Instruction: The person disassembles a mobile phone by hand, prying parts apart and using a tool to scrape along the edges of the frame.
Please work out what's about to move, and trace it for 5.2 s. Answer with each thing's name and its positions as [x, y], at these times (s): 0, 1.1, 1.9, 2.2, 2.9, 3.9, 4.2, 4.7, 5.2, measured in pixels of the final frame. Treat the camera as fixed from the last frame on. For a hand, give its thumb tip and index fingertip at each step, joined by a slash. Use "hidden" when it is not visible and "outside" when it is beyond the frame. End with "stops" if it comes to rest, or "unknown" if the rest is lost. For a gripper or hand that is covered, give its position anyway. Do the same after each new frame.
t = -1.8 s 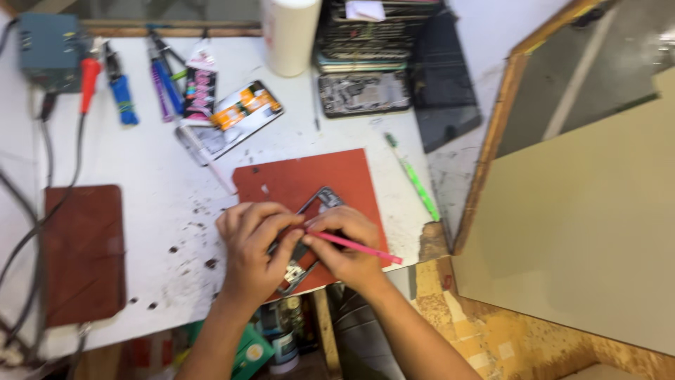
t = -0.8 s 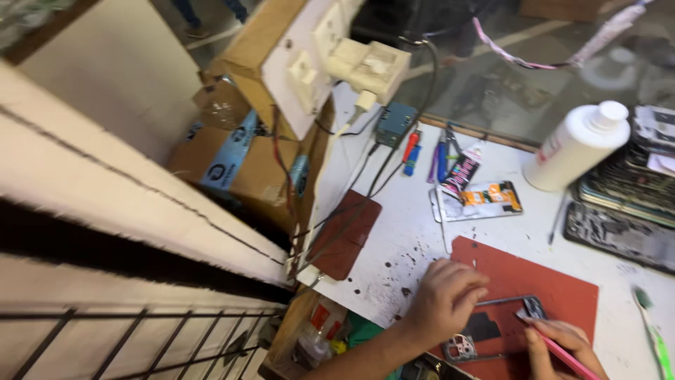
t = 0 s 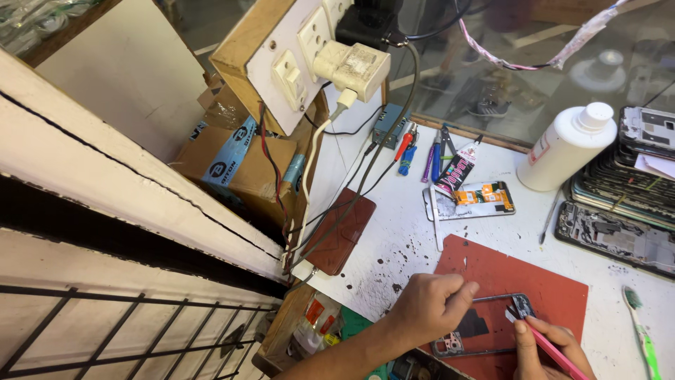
pink utility knife: [559, 358] [581, 375] [581, 376] [580, 375] [577, 372] [584, 378] [574, 368] [579, 363] [575, 361]
hollow phone mid-frame: [484, 326] [487, 325] [501, 327] [502, 325] [489, 327] [514, 336] [512, 324] [516, 317] [528, 305]
left hand: [473, 286]/[449, 300] [421, 241]/[445, 257] [388, 255]/[520, 263] [405, 272]/[508, 271] [396, 246]/[496, 258] [473, 294]/[464, 304] [470, 310]/[475, 287] [475, 315]/[486, 298] [546, 369]/[560, 356]
right hand: [519, 323]/[526, 326] [524, 323]/[533, 322] [523, 323]/[532, 321] [523, 324]/[532, 321] [522, 323]/[531, 320] [528, 328]/[549, 328] [531, 337]/[543, 333] [539, 340]/[540, 336] [538, 322]/[529, 318]

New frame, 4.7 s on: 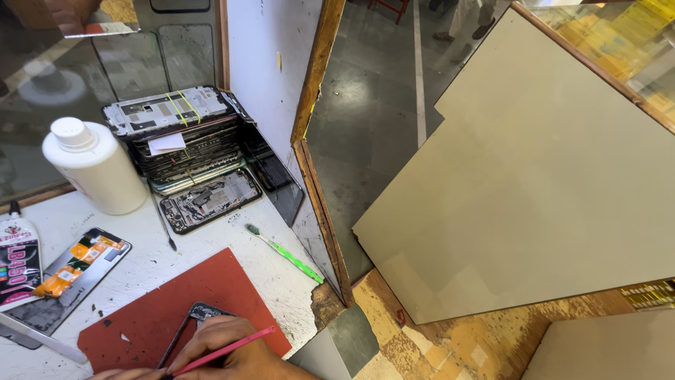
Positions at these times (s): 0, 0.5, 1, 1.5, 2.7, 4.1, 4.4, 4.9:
pink utility knife: [221, 351] [230, 340] [182, 333] [230, 321] [191, 357] [199, 361] stops
hollow phone mid-frame: [190, 346] [183, 331] [187, 322] [191, 338] outside stops
left hand: [185, 363]/[178, 341] [250, 338]/[248, 318] [198, 344]/[190, 331] [163, 354]/[150, 351] outside outside stops
right hand: outside/[182, 372] [180, 355]/[178, 355] [179, 351]/[178, 331] [188, 344]/[190, 331] outside/[161, 376] [160, 379]/[169, 375] stops

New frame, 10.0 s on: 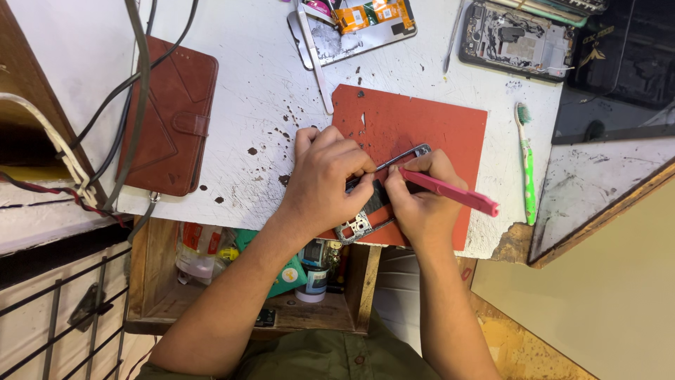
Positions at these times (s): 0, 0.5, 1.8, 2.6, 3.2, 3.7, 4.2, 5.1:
pink utility knife: [446, 190] [448, 191] [444, 190] [520, 220] [476, 212] [462, 208] [462, 205] [507, 216]
hollow phone mid-frame: [382, 194] [382, 195] [381, 194] [394, 196] [398, 198] [395, 199] [396, 198] [385, 202]
left hand: [369, 178]/[363, 179] [369, 177]/[362, 179] [367, 177]/[362, 177] [376, 179]/[372, 181] [403, 176]/[401, 164] [401, 182]/[401, 179] [404, 174]/[394, 175] [353, 134]/[355, 134]
right hand: [394, 168]/[407, 175] [396, 167]/[412, 174] [396, 165]/[409, 174] [474, 175]/[486, 171] [459, 171]/[473, 163] [448, 169]/[455, 154] [450, 167]/[455, 150] [473, 187]/[498, 171]

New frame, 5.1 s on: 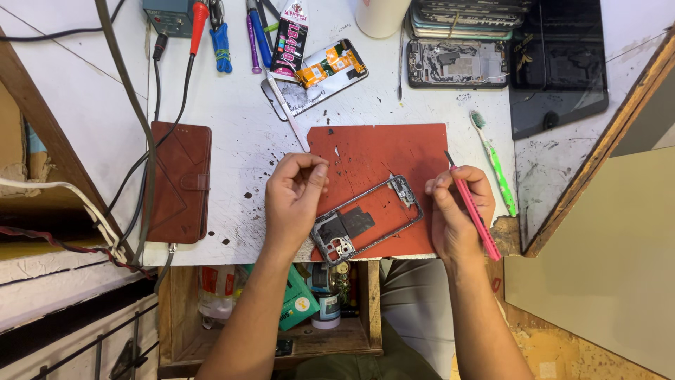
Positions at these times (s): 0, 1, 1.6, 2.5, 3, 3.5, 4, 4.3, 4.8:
pink utility knife: [474, 211] [472, 210] [451, 218] [415, 209] [415, 211] [417, 209] stops
left hand: [323, 167]/[326, 167] [320, 168]/[327, 169] [355, 197]/[349, 194] [355, 203]/[349, 202] stops
right hand: [437, 191]/[456, 174] [444, 184]/[452, 167] [404, 200]/[411, 186] [370, 195]/[377, 194] stops

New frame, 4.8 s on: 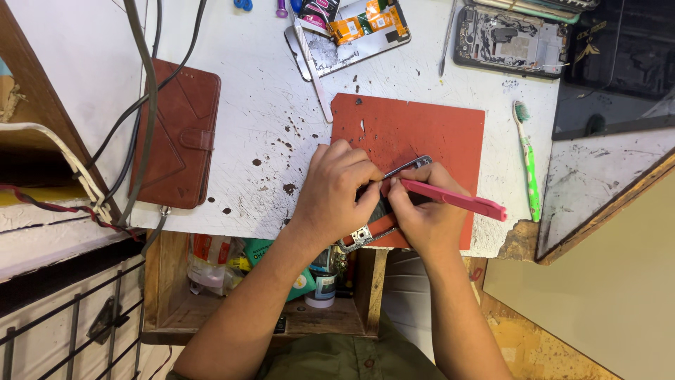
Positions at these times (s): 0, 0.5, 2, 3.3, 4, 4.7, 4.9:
pink utility knife: [449, 197] [446, 200] [459, 196] [468, 194] [474, 193] [463, 196] [459, 190]
hollow phone mid-frame: [384, 204] [383, 204] [397, 194] [392, 197] [382, 197] [388, 196] [383, 205]
left hand: [375, 185]/[370, 185] [375, 184]/[370, 185] [397, 178]/[393, 169] [393, 177]/[390, 173] [381, 158]/[376, 158] [386, 164]/[387, 142] [387, 179]/[385, 173]
right hand: [397, 175]/[406, 179] [397, 175]/[406, 176] [413, 179]/[424, 179] [413, 173]/[422, 172] [410, 172]/[432, 169] [404, 176]/[420, 168] [401, 180]/[416, 169]

